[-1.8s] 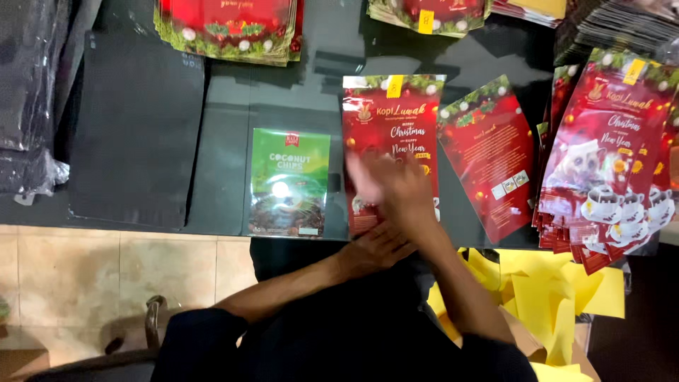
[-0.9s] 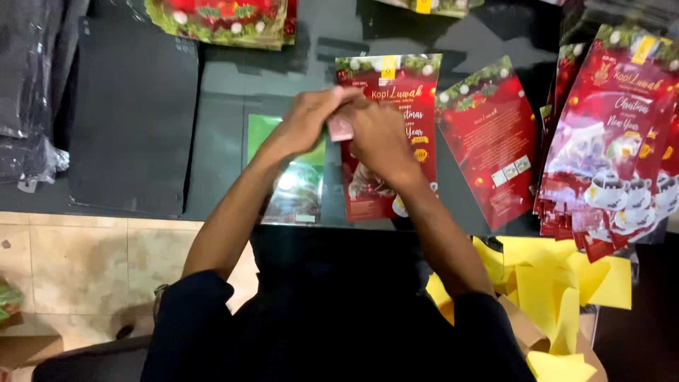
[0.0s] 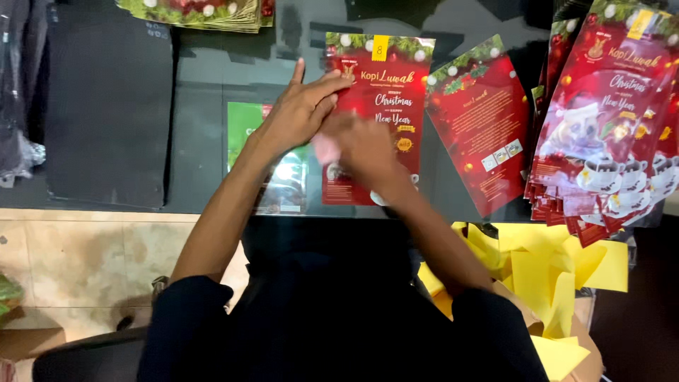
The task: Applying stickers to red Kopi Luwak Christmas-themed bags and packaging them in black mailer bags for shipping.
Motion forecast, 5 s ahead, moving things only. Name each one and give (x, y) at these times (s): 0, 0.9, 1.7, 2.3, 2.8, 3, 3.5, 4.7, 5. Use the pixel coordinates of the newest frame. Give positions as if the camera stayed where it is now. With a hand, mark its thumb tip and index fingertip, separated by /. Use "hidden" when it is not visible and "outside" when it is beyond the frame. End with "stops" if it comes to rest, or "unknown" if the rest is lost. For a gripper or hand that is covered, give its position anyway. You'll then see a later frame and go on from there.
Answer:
pink folded cloth: (328, 147) (416, 248) (397, 179) (390, 198) (446, 181) (440, 172) (439, 142) (489, 167) (489, 167)
black pouch with red Christmas label: (375, 120) (378, 120) (368, 133) (352, 146) (355, 144) (356, 135) (351, 141) (364, 136) (362, 138)
left hand: (335, 98)/(352, 81) (385, 135)/(374, 87) (379, 183)/(367, 110) (367, 197)/(353, 108) (417, 179)/(410, 103) (414, 178)/(405, 101) (414, 179)/(406, 99) (425, 209)/(424, 200) (292, 30)/outside
right hand: (335, 134)/(326, 128) (444, 254)/(409, 234) (398, 172)/(396, 156) (392, 197)/(386, 178) (446, 195)/(426, 167) (436, 168)/(423, 158) (431, 140)/(431, 146) (415, 141)/(418, 114) (375, 165)/(391, 124)

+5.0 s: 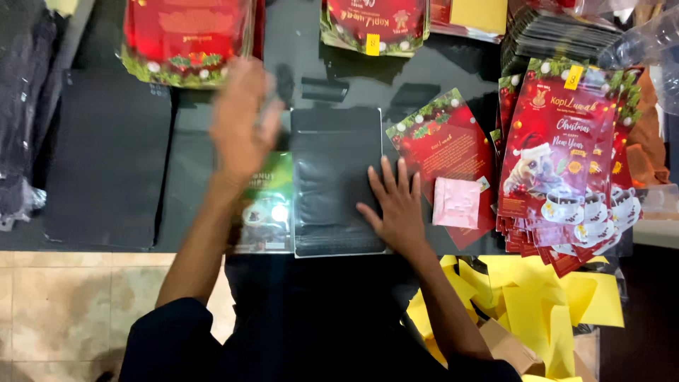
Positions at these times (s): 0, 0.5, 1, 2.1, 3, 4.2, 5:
red back-label sticker with barcode: (187, 28) (187, 37) (183, 20) (369, 244) (357, 265) (345, 204) (333, 179)
left hand: (277, 95)/(269, 70) (209, 83)/(201, 90) (182, 46)/(194, 78) (365, 199)/(370, 187) (355, 206)/(357, 196) (300, 150)/(297, 160) (289, 122)/(291, 133)
right hand: (356, 205)/(368, 169) (356, 220)/(365, 187) (362, 216)/(365, 192) (423, 203)/(459, 174) (366, 202)/(371, 185) (389, 144)/(392, 139) (374, 129)/(374, 120)

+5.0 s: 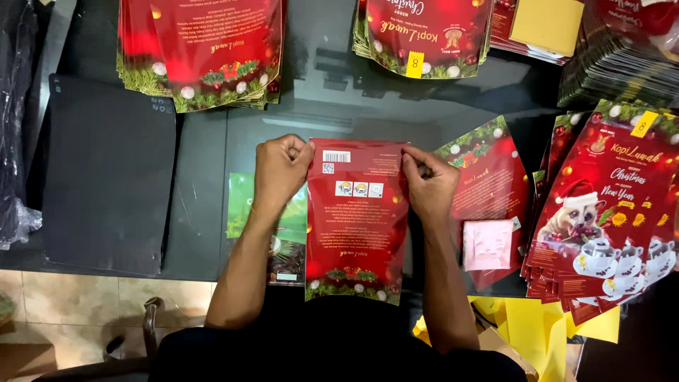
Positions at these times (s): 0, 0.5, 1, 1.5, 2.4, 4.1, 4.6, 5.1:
black pouch with red Christmas label: (355, 214) (355, 214) (355, 214) (364, 230) (389, 235) (386, 227) (378, 218) (380, 224)
red back-label sticker with barcode: (356, 220) (357, 220) (358, 221) (364, 229) (390, 229) (371, 203) (376, 216) (379, 222)
yellow sticker backing sheet: hidden hidden hidden hidden hidden (451, 193) (534, 314) (534, 314)
left hand: (310, 146)/(311, 159) (311, 147)/(313, 160) (313, 147)/(313, 161) (294, 188)/(314, 177) (313, 230)/(324, 206) (376, 248)/(357, 202) (417, 238)/(421, 205) (343, 285)/(351, 202)
right hand: (405, 157)/(406, 148) (406, 156)/(407, 147) (405, 157)/(405, 147) (375, 177)/(383, 154) (309, 214)/(325, 173) (532, 263)/(524, 270) (424, 240)/(471, 197) (439, 231)/(475, 193)

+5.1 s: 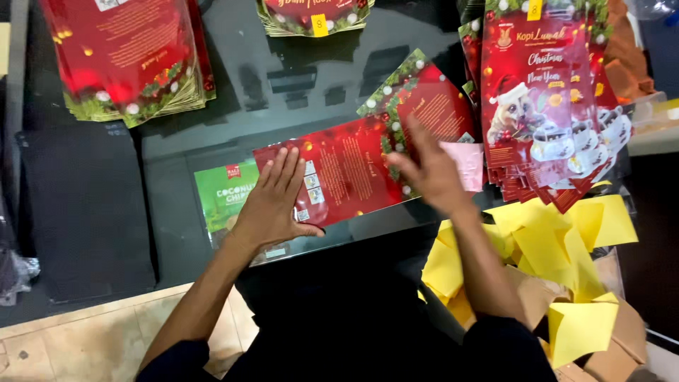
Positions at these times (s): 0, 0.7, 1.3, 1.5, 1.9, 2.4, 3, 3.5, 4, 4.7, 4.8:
pink folded cloth: (463, 167) (388, 226) (301, 107) (336, 208) (281, 124) (294, 201) (306, 239) (293, 235) (287, 150) (353, 202) (345, 185)
black pouch with red Christmas label: (335, 173) (303, 150) (304, 152) (302, 147) (297, 150) (304, 154) (302, 152) (282, 149) (294, 152) stops
red back-label sticker with barcode: (335, 173) (303, 150) (304, 152) (302, 147) (297, 150) (304, 154) (302, 152) (282, 149) (294, 152) stops
left hand: (322, 243)/(304, 163) (357, 261)/(356, 226) (349, 236)/(355, 220) (354, 233)/(349, 226) (350, 232)/(352, 217) (351, 236)/(350, 234) (352, 237)/(348, 234) (238, 161)/(236, 140) (246, 155)/(252, 138) (377, 245)/(371, 231) (376, 247)/(377, 219)
right hand: (389, 161)/(407, 117) (392, 227)/(382, 202) (304, 99)/(295, 97) (335, 189)/(322, 178) (279, 117)/(275, 112) (306, 189)/(300, 185) (299, 232)/(287, 226) (296, 224)/(286, 213) (288, 136)/(296, 149) (348, 187)/(339, 185) (345, 168)/(332, 161)

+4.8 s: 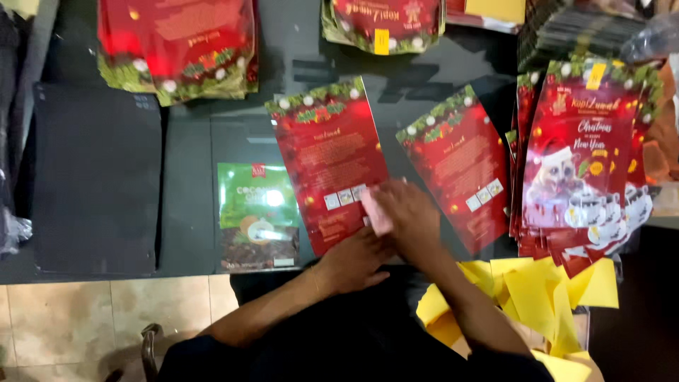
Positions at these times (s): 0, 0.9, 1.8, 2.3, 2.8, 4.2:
pink folded cloth: (376, 210) (395, 271) (404, 234) (384, 181) (401, 287) hidden
black pouch with red Christmas label: (331, 162) (318, 208) (311, 212) (314, 209) (312, 213) (419, 196)
red back-label sticker with barcode: (331, 162) (314, 202) (308, 208) (310, 206) (309, 206) hidden
left hand: (394, 278)/(399, 249) (342, 237)/(334, 193) (348, 234)/(336, 173) (376, 235)/(366, 170) (377, 238)/(364, 170) (354, 227)/(354, 219)
right hand: (383, 196)/(371, 186) (392, 240)/(379, 235) (405, 225)/(392, 201) (379, 168)/(377, 168) (399, 271)/(389, 264) (424, 257)/(430, 249)

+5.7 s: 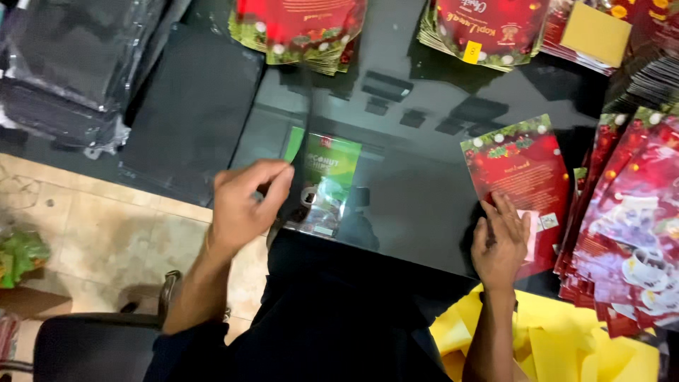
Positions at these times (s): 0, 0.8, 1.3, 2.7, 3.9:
plain black pouch: (297, 143) (411, 183) (414, 188) stops
red Kopi Luwak front-label sticker: (486, 17) outside (442, 90) (394, 278) (405, 293)
left hand: (292, 173)/(298, 173) (381, 220)/(396, 183) (349, 166)/(360, 136) (418, 231)/(410, 236) (441, 270)/(442, 264)
right hand: (481, 217)/(480, 204) (485, 45)/(476, 37) (428, 193)/(441, 196) (426, 222)/(426, 221) (491, 266)/(483, 242)

